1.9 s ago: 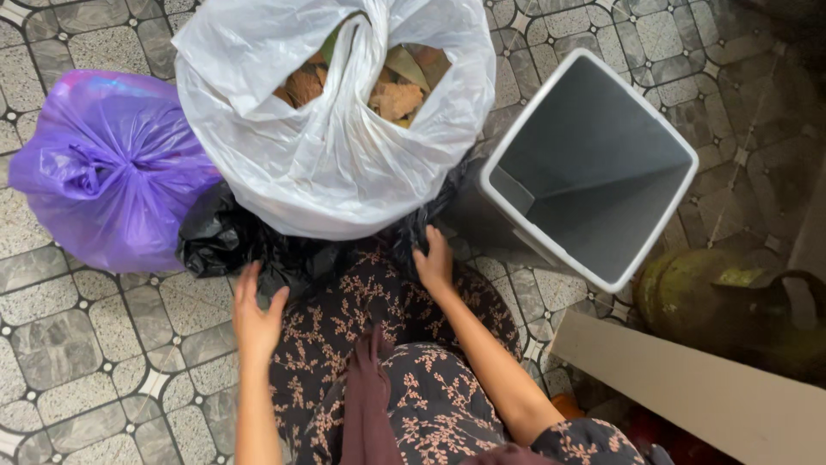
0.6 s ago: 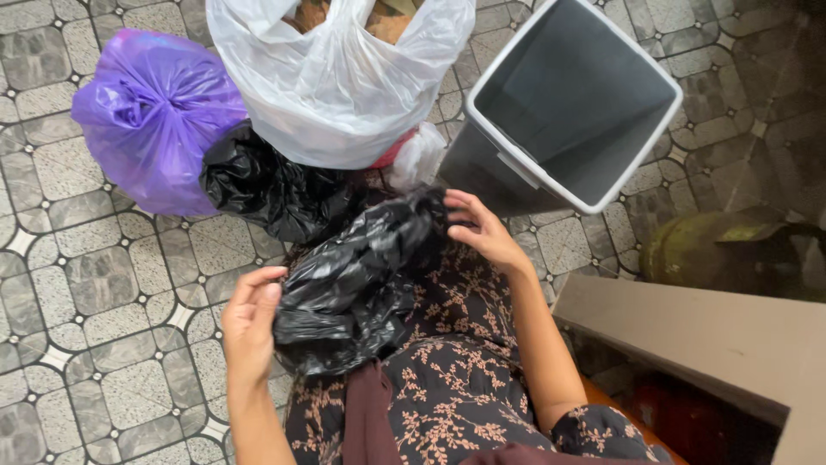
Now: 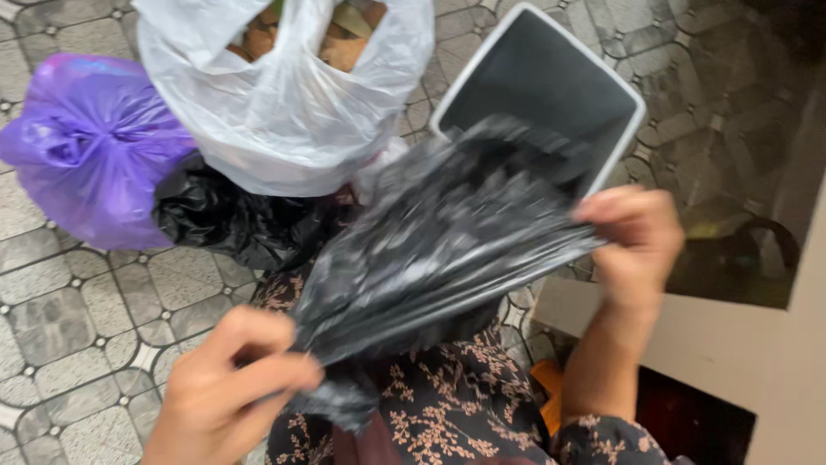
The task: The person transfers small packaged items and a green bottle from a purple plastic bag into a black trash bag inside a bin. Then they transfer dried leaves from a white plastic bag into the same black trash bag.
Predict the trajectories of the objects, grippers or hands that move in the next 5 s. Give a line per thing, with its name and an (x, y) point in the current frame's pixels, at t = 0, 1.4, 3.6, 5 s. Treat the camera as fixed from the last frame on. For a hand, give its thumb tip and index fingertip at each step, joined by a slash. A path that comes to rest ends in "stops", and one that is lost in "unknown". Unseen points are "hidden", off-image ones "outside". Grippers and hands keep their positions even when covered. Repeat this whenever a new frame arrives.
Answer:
black trash bag: (439, 252) (508, 136) (517, 164) (516, 139)
grey plastic bin: (542, 97) (542, 97) (517, 171) (507, 158)
small translucent plastic bag: (378, 168) (378, 168) hidden (405, 209)
left hand: (302, 362)/(309, 342) (394, 134)/(406, 66) (434, 82)/(430, 96) (383, 233)/(376, 186)
right hand: (593, 247)/(601, 226) (556, 255)/(553, 253) (644, 120)/(657, 107) (494, 25)/(505, 9)

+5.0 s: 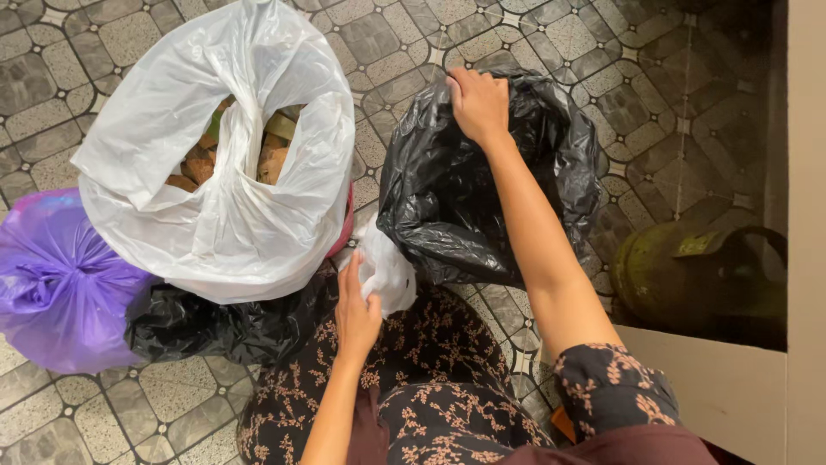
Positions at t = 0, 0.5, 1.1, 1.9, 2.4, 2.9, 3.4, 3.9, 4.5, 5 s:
black trash bag: (219, 323) (219, 323) (219, 323) (177, 363) (127, 385) (232, 321) (248, 374) (291, 382) (295, 385) (305, 440)
grey plastic bin: (484, 194) (472, 211) stops
small translucent plastic bag: (385, 269) (411, 245) (368, 334) (288, 300) (260, 216) (244, 244) (213, 295) (138, 421) stops
left hand: (367, 294)/(353, 251) (410, 234)/(396, 175) (304, 339)/(299, 322) (261, 420)/(247, 403) (238, 463)/(209, 459) (308, 393)/(286, 373) (337, 415)/(323, 393) (291, 400)/(292, 375) (244, 443)/(250, 424) (291, 353)/(280, 339)
right hand: (446, 77)/(454, 61) (539, 213)/(548, 191) (408, 303)/(407, 278) (333, 284)/(322, 266) (288, 229)/(286, 217) (350, 313)/(343, 305) (371, 330)/(367, 305) (346, 399)/(336, 378) (431, 291)/(417, 279) (375, 266)/(361, 250)

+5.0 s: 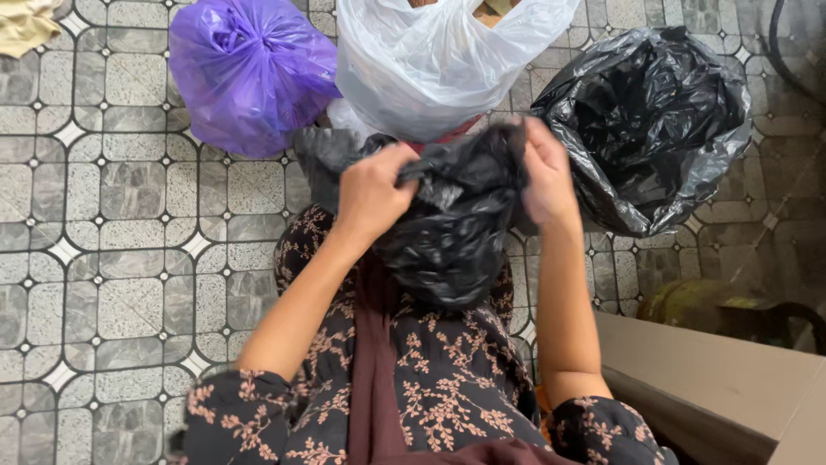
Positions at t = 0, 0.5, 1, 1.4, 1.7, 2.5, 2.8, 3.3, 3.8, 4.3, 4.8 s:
black trash bag: (432, 207) (436, 193) (386, 218) (377, 226) (413, 213) (455, 228) (389, 227) (389, 226) (393, 206) (408, 222) (376, 190)
left hand: (413, 171)/(418, 151) (405, 229)/(395, 211) (268, 212)/(288, 208) (239, 206)/(260, 210) (358, 237)/(348, 213) (334, 226)/(345, 224) (232, 236)/(250, 236) (277, 229)/(319, 223) (358, 208)/(350, 191) (324, 184)/(330, 180) (279, 159)/(287, 153)
right hand: (514, 138)/(507, 123) (393, 263)/(417, 208) (517, 188)/(508, 176) (503, 189)/(489, 190) (494, 209)/(482, 209) (568, 225)/(543, 219) (529, 218)/(506, 221) (421, 222)/(419, 188) (431, 214)/(423, 204) (498, 152)/(501, 144) (475, 181)/(480, 174)

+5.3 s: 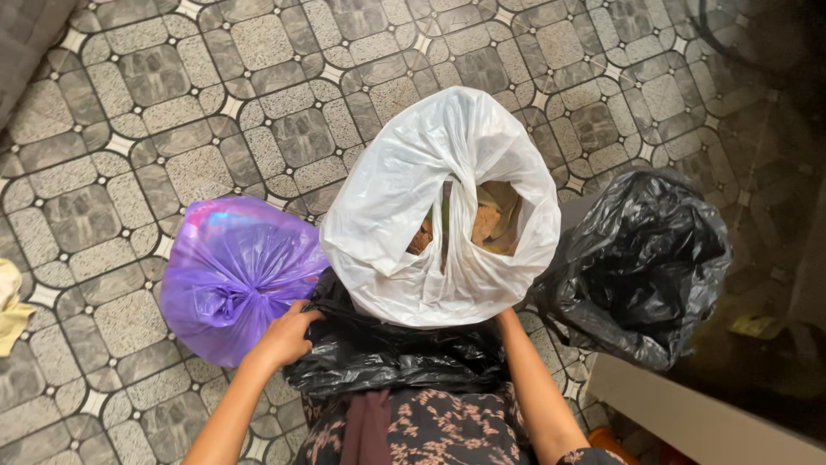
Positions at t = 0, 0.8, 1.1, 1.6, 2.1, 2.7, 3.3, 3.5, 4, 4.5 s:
black trash bag: (394, 349) (378, 402) (380, 409) (390, 398) (402, 398) outside outside outside (352, 418) (354, 415)
large white plastic bag: (441, 209) (441, 209) (441, 209) (441, 209) (434, 243) (430, 287) (433, 340) outside stops
left hand: (304, 340)/(322, 313) (288, 458)/(254, 406) (336, 458)/(293, 394) (293, 438)/(269, 398) (332, 423)/(322, 408) outside outside outside outside/(247, 456) (305, 445)/(263, 405)
right hand: (472, 270)/(475, 260) (484, 289)/(482, 274) (460, 415)/(450, 421) (448, 395)/(413, 366) (441, 314)/(433, 294) (479, 407)/(470, 407) (394, 396)/(373, 380) (461, 406)/(445, 401) (403, 413)/(357, 379) (388, 431)/(338, 400)

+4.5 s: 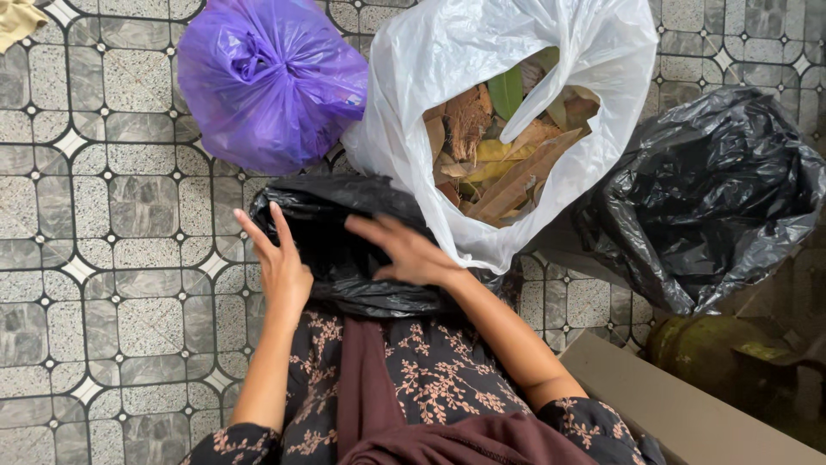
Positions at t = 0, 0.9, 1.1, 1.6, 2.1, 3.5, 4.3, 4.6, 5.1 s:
black trash bag: (355, 248) (364, 248) (360, 248) (360, 245) (361, 237) (364, 244) (372, 240) (361, 243) (355, 240)
brown coconut husk piece: (467, 119) (482, 114) (531, 135) (340, 244) hidden hidden hidden hidden hidden
yellow leaf: (501, 155) (501, 155) (501, 155) (501, 155) (501, 155) (478, 156) (492, 163) (669, 202) (367, 236)
left hand: (294, 264)/(271, 196) (303, 264)/(292, 212) (307, 263)/(288, 200) (319, 270)/(286, 196) (320, 271)/(293, 194) (336, 289)/(294, 192) (336, 286)/(297, 190) (336, 293)/(299, 198) (324, 287)/(273, 193)
right hand: (382, 276)/(347, 218) (470, 137)/(487, 88) (513, 163)/(552, 109) (359, 275)/(328, 228) (505, 206)/(489, 172) (504, 172)/(496, 144) (541, 178)/(543, 164) (617, 223)/(631, 212) (395, 273)/(383, 233)

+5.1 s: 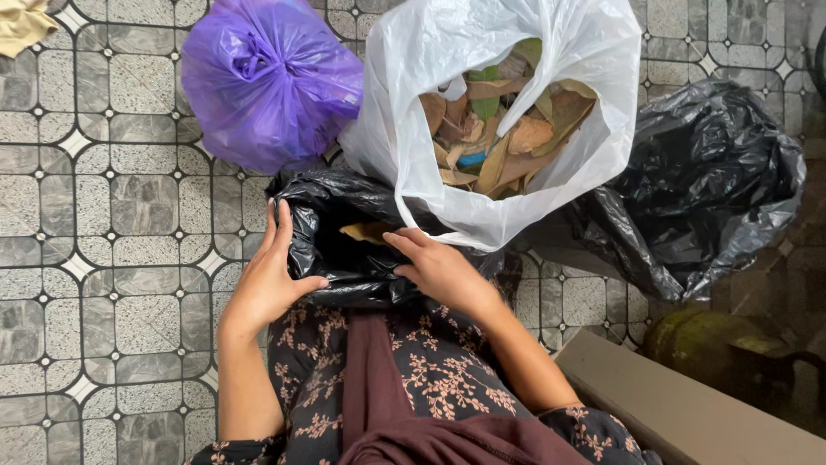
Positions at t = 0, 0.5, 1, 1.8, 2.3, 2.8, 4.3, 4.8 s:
black trash bag: (355, 239) (379, 239) (372, 219) (354, 215) (357, 223) (384, 151) (313, 105) (337, 112)
large white plastic bag: (497, 119) (486, 117) (482, 107) (500, 105) stops
brown dried leaf: (497, 88) (496, 75) (495, 65) (518, 105) (353, 192) (372, 126) hidden hidden
left hand: (325, 285)/(276, 194) (358, 271)/(367, 172) (350, 253)/(324, 146) (290, 252)/(295, 212) (316, 230)/(272, 181) (344, 133)/(335, 99) (301, 143)/(255, 54) (305, 115)/(257, 59)
right hand: (394, 270)/(382, 230) (533, 60)/(552, 10) (524, 64)/(542, 23) (562, 153)/(560, 133) (386, 202)/(371, 183) (408, 164)/(403, 154) (403, 155)/(358, 123) (411, 160)/(412, 165)

